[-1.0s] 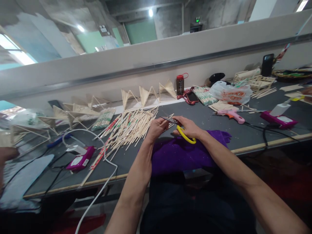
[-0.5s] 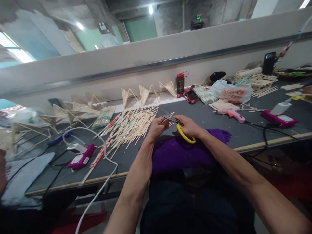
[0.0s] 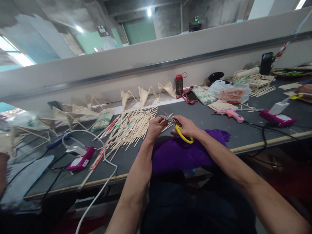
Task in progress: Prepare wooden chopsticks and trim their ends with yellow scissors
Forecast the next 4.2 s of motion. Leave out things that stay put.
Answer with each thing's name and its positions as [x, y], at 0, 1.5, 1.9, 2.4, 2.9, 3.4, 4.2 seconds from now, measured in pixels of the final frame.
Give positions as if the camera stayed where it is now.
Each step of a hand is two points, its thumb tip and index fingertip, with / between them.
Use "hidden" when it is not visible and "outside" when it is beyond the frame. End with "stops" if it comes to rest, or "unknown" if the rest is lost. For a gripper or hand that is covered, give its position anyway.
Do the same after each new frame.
yellow-handled scissors: [178, 129] [177, 129] [177, 127] [185, 126] [190, 120] stops
wooden chopstick: [166, 120] [164, 119] [163, 117] [144, 117] [164, 119] [171, 126] [172, 124]
left hand: [168, 120]/[168, 123] [166, 120]/[166, 123] [164, 118]/[166, 123] [146, 114]/[150, 115] [165, 121]/[167, 122] [169, 127]/[170, 127] [170, 124]/[172, 126]
right hand: [174, 131]/[171, 119] [172, 133]/[171, 119] [173, 133]/[171, 119] [179, 128]/[178, 120] [183, 113]/[183, 111] [171, 126]/[173, 127] [174, 123]/[174, 128]

